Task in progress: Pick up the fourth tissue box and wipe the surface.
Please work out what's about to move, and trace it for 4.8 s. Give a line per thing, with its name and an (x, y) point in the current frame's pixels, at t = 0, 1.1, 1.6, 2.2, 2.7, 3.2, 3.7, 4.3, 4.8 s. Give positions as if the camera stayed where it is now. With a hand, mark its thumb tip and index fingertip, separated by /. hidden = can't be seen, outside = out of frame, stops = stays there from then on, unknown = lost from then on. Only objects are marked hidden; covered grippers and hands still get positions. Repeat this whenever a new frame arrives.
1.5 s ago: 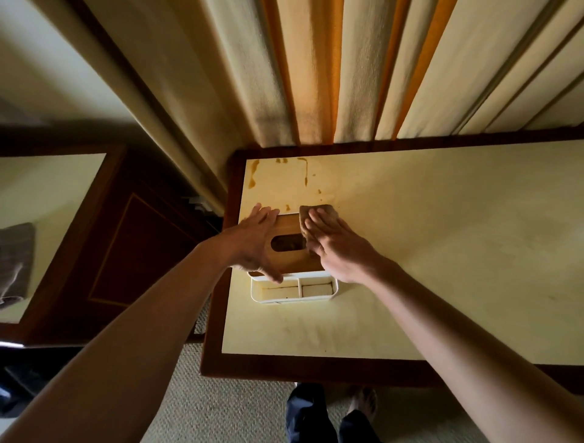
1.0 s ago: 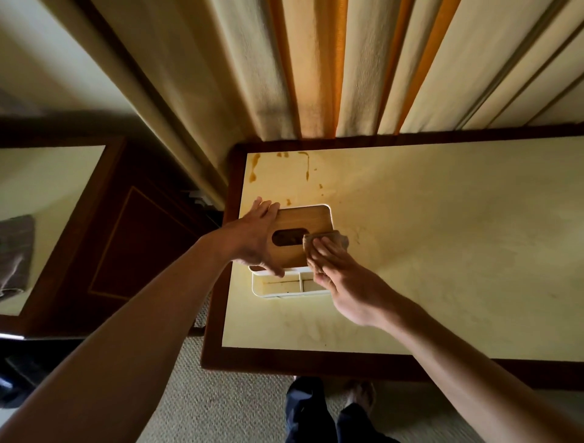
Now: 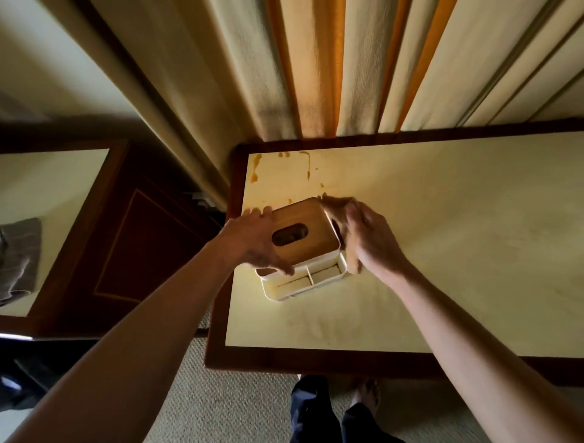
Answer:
brown rag: (341, 224) (307, 203) (317, 227) (319, 235) (317, 240) (319, 265) (313, 266) (315, 263) (312, 256)
left hand: (293, 272)/(271, 209) (275, 289)/(277, 197) (278, 290)/(276, 200) (278, 291)/(276, 201) (279, 290)/(276, 201) (267, 291)/(275, 199) stops
right hand: (351, 202)/(337, 216) (305, 206)/(294, 197) (302, 252)/(293, 229) (302, 259)/(292, 234) (310, 265)/(292, 242) (295, 297)/(288, 265) (313, 307)/(298, 272) (309, 299)/(297, 265) (294, 284)/(285, 261)

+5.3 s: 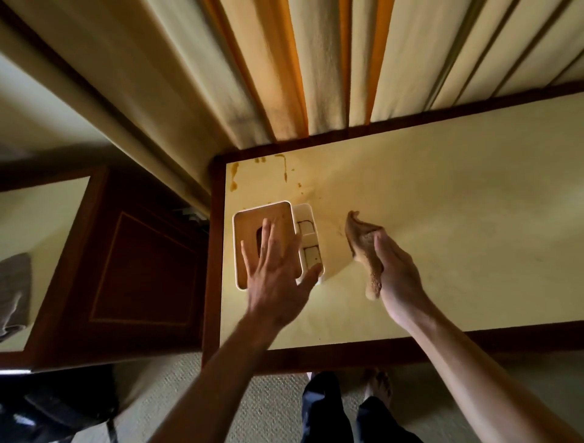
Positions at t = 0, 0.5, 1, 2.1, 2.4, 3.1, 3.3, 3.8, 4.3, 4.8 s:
white tissue box with wooden lid: (274, 244) (274, 244) (274, 245) (289, 237) (292, 240) (294, 239) (292, 242) (297, 240) (296, 241) (292, 245)
brown rag: (363, 247) (358, 257) (358, 255) (340, 250) (324, 267) (307, 225) (307, 202) (306, 266) (310, 251) (303, 191)
left hand: (321, 266)/(302, 229) (329, 277)/(314, 278) (323, 271)/(317, 278) (268, 246)/(244, 232) (303, 204)/(291, 175) (298, 208)/(293, 177) (293, 204)/(288, 179) (298, 206)/(288, 178) (297, 205)/(288, 177) (293, 202)/(287, 176)
right hand: (379, 229)/(354, 236) (366, 247)/(348, 245) (369, 245)/(350, 248) (353, 242)/(334, 245) (332, 246)/(311, 257) (308, 198)/(301, 192) (308, 197)/(306, 173) (310, 254)/(298, 249) (307, 221)/(297, 223) (303, 204)/(300, 183)

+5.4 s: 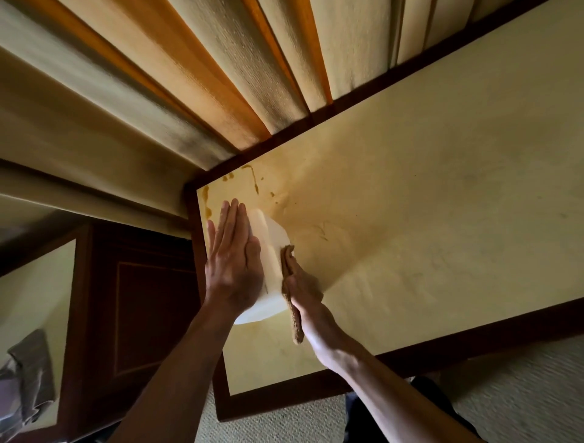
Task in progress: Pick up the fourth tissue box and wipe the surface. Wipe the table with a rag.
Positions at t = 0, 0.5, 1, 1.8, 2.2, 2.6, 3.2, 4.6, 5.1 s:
white tissue box with wooden lid: (265, 269) (267, 270) (264, 278) (268, 272) (270, 284) (264, 279) stops
brown rag: (291, 292) (288, 260) (259, 226) (296, 268) (309, 258) (309, 232) (242, 174) (207, 206) (223, 201)
left hand: (249, 234)/(238, 203) (249, 234)/(240, 203) (245, 233)/(239, 200) (250, 238)/(243, 209) (259, 248)/(253, 218) (278, 221)/(284, 200) (222, 164)/(218, 151) (193, 233)/(192, 225) (220, 204)/(210, 192)
right hand: (288, 279)/(285, 268) (272, 232)/(276, 224) (261, 237)/(255, 212) (292, 265)/(279, 253) (310, 237)/(302, 255) (299, 207)/(296, 216) (250, 185)/(254, 164) (244, 218)/(230, 213) (312, 164)/(322, 159)

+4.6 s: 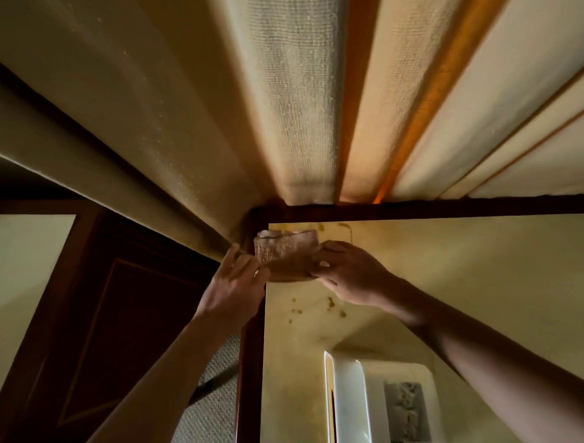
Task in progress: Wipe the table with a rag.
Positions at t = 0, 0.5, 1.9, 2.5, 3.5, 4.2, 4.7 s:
brown rag: (287, 256) (300, 254) (307, 290) (331, 285) (411, 268) (511, 419) outside
left hand: (256, 284)/(260, 274) (302, 260)/(286, 233) (312, 305)/(299, 270) (306, 331)/(297, 303) (401, 270)/(390, 247) outside outside
right hand: (326, 289)/(314, 278) (442, 269)/(441, 259) (441, 276)/(441, 263) (367, 326)/(364, 317) (496, 285)/(473, 263) outside outside

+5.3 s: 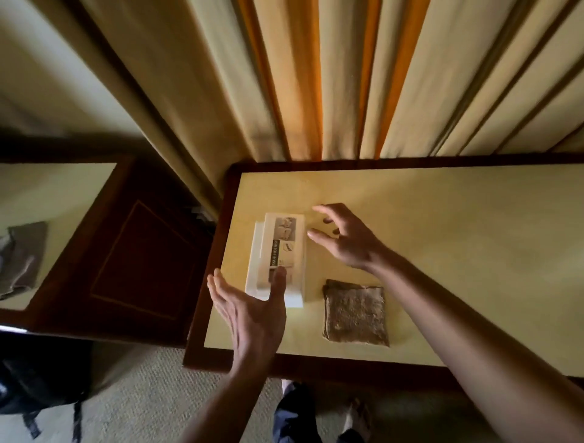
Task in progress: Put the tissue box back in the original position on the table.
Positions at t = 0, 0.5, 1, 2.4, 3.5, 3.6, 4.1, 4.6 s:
white tissue box with wooden lid: (277, 258) (280, 261) (274, 253) (255, 178) stops
brown rag: (355, 313) (355, 313) (355, 313) (355, 313) (355, 313) (355, 313) (357, 293) (322, 244)
right hand: (307, 231)/(313, 205) (272, 232)/(273, 222) (278, 243)/(291, 236) (258, 203)/(283, 187) (326, 283)/(333, 258) (335, 302)/(344, 280) (336, 296)/(359, 278) (299, 248)/(317, 234)

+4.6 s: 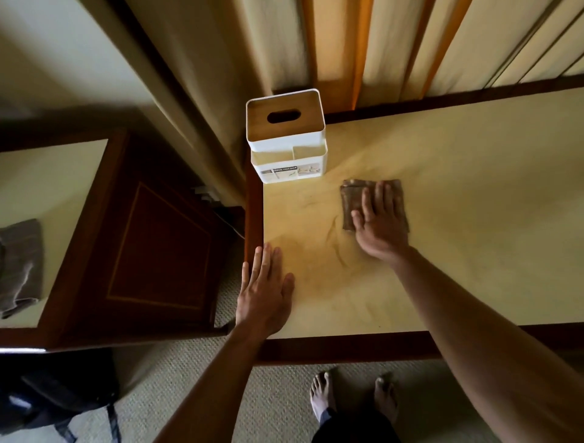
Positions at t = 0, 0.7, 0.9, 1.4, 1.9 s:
brown rag: (373, 205) (380, 252) (380, 249) (365, 257) (367, 290)
left hand: (289, 275)/(275, 246) (285, 272)/(275, 245) (287, 271)/(275, 244) (363, 282)/(356, 247) (363, 321)/(352, 289)
right hand: (354, 211)/(368, 194) (368, 261)/(379, 234) (362, 256)/(373, 230) (383, 279)/(381, 252) (390, 316)/(386, 284)

